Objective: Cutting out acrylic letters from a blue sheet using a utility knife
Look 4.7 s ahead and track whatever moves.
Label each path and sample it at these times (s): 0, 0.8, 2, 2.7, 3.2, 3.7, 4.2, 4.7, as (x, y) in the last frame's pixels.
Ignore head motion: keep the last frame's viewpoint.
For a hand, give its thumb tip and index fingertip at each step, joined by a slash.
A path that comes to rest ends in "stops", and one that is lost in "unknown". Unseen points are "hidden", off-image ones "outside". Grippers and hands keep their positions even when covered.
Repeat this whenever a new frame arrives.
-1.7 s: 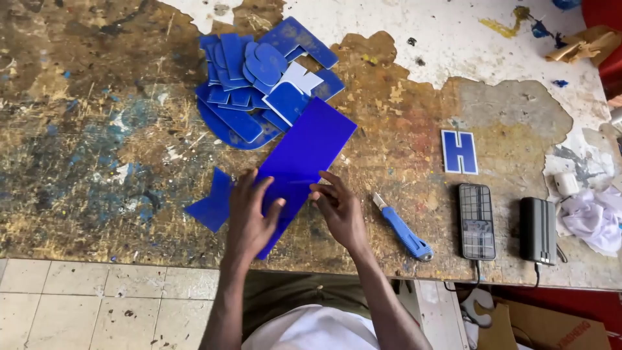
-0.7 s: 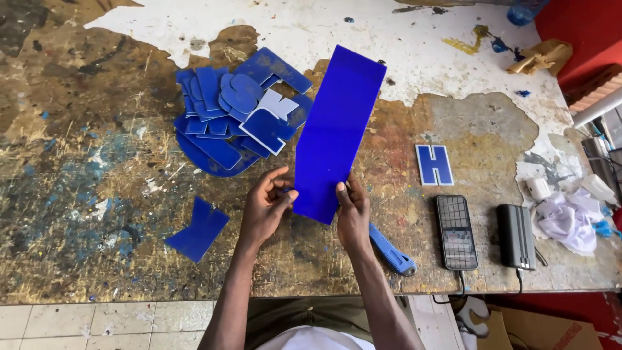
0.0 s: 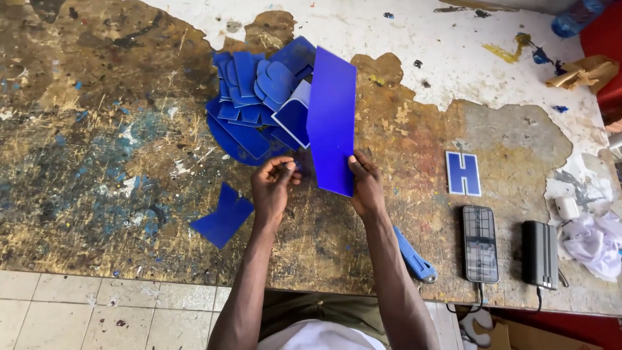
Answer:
long glossy blue acrylic sheet: (332, 121) (334, 126) (345, 131) stops
blue acrylic letter K: (223, 217) (223, 217) (354, 212) (362, 212) (364, 199) stops
blue utility knife: (412, 256) (412, 256) (412, 256) (419, 240) (413, 246) stops
left hand: (291, 165)/(292, 159) (333, 183)/(343, 218) (367, 223)/(357, 187) (372, 234)/(391, 213) (365, 222)/(370, 224) (366, 219)/(369, 224) (365, 219)/(368, 224) (361, 220)/(368, 228)
right hand: (350, 157)/(346, 147) (344, 194)/(341, 186) (430, 191)/(428, 174) (404, 237)/(398, 222) (395, 246)/(382, 236) stops

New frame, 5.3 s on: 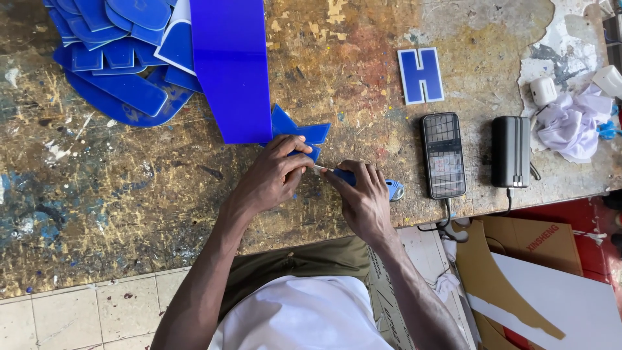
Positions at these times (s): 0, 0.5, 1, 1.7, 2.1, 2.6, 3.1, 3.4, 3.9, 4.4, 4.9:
blue utility knife: (360, 181) (359, 179) (371, 180) (382, 177) (379, 174) (364, 183) stops
left hand: (301, 166)/(307, 171) (308, 165)/(311, 164) (309, 161)/(308, 164) (310, 162)/(310, 165) (307, 160)/(308, 165) (307, 159)/(309, 162) (311, 164)/(313, 151) (311, 165)/(316, 147) (310, 163)/(307, 124) (312, 140)/(312, 124) (305, 138)/(298, 114)
right hand: (345, 185)/(325, 172) (342, 183)/(324, 172) (344, 186)/(333, 174) (342, 185)/(330, 173) (343, 183)/(334, 170) (318, 158)/(315, 153) (326, 155)/(319, 152) (331, 148)/(326, 147) (315, 135)/(307, 138) (321, 128)/(315, 128) (317, 136)/(314, 134)

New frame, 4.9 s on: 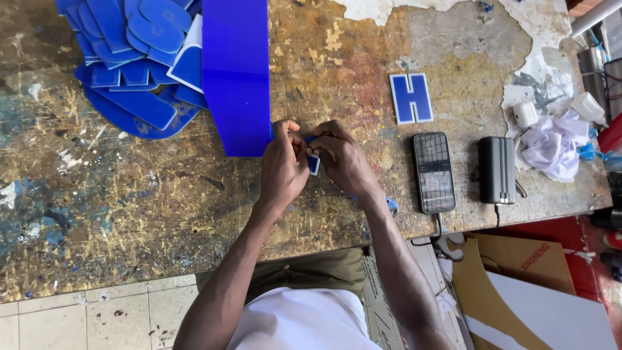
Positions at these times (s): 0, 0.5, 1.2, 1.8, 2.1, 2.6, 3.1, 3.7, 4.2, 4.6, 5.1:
blue acrylic letter K: (303, 156) (298, 156) (296, 152) (296, 149) (296, 149) (282, 163) (267, 176) (266, 178) (266, 175) (259, 168) (259, 168)
blue utility knife: (367, 196) (367, 196) (367, 196) (367, 196) (367, 196) (367, 196) (367, 196) (367, 196) (343, 192) (318, 199) (304, 198)
left hand: (303, 153)/(298, 131) (297, 155)/(292, 136) (300, 160)/(300, 141) (297, 161)/(307, 149) (296, 165)/(310, 153) (314, 186)/(298, 159) (276, 205)/(283, 187) (274, 206)/(283, 195) (285, 207)/(291, 202) (266, 197)/(277, 197) (265, 198)/(277, 198)
right hand: (315, 151)/(312, 150) (311, 154)/(311, 151) (309, 153)/(309, 151) (348, 137)/(339, 135) (352, 144)/(354, 131) (347, 144)/(347, 145) (336, 145)/(343, 150) (347, 152)/(337, 141) (332, 195)/(328, 182) (317, 211)/(296, 204) (313, 207)/(293, 204)

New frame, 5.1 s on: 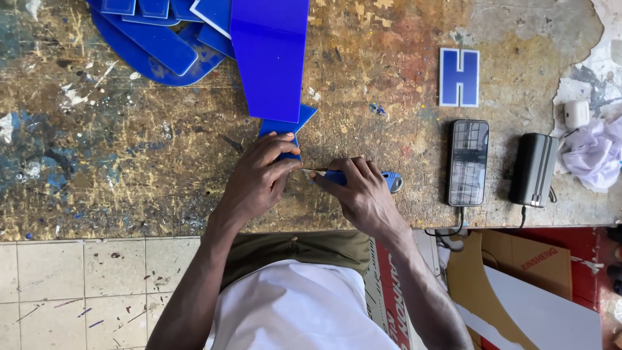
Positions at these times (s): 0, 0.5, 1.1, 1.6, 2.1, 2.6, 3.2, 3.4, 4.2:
blue utility knife: (354, 178) (353, 178) (352, 177) (353, 176) (353, 176) (351, 175) (349, 167) (360, 165) (370, 170)
right hand: (338, 184)/(316, 177) (336, 185)/(315, 179) (336, 185)/(314, 177) (336, 185)/(316, 177) (336, 184)/(315, 177) (337, 181)/(312, 173) (329, 174)/(309, 163) (337, 170)/(322, 159) (311, 170)/(305, 163)

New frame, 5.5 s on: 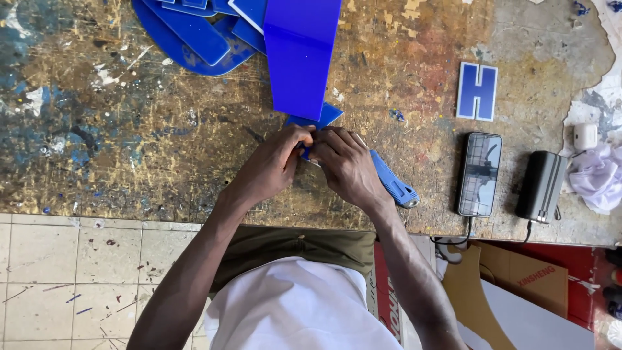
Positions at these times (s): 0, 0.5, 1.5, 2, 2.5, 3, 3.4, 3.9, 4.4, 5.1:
blue utility knife: (389, 177) (389, 177) (389, 177) (389, 177) (389, 177) (389, 177) (384, 175) (357, 181) (338, 175) (324, 176)
left hand: (297, 150)/(313, 144) (298, 152)/(310, 145) (297, 154)/(307, 142) (302, 141)/(302, 142) (296, 142)/(298, 144) (289, 145)/(295, 144) (293, 151)/(301, 142) (321, 162)/(320, 162) (236, 129)/(245, 115) (295, 147)/(298, 142)
right hand: (315, 155)/(314, 157) (312, 154)/(313, 156) (323, 141)/(322, 143) (321, 145)/(317, 146) (311, 149)/(314, 143) (310, 161)/(310, 161) (359, 168)/(370, 147) (342, 185)/(342, 169) (332, 177)/(324, 161) (320, 181)/(307, 158)

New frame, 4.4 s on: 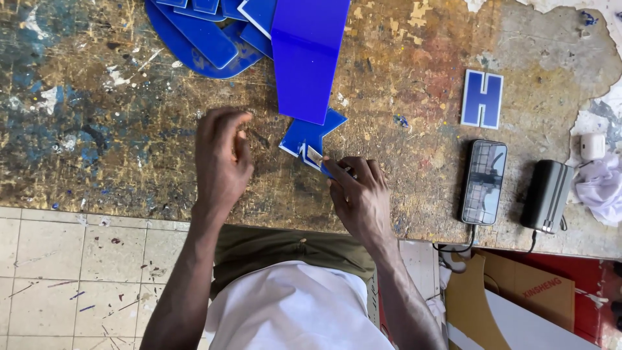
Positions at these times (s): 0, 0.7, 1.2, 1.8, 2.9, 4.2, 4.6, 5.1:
blue acrylic letter K: (311, 136) (310, 131) (310, 131) (311, 130) (324, 127) (339, 131) stops
blue utility knife: (339, 178) (325, 179) (323, 179) (322, 180) (345, 180) (346, 183) (375, 164) (388, 175)
left hand: (240, 130)/(249, 116) (298, 150)/(300, 144) (295, 148)/(303, 144) (293, 146)/(303, 145) (318, 151)/(319, 144) (341, 155)/(340, 150) (352, 141)/(350, 136) (336, 171)/(332, 139)
right hand: (334, 180)/(326, 164) (322, 184)/(309, 161) (318, 184)/(309, 160) (317, 184)/(310, 161) (358, 162)/(359, 141) (346, 166)/(356, 159) (358, 174)/(361, 139) (372, 159)/(368, 150)

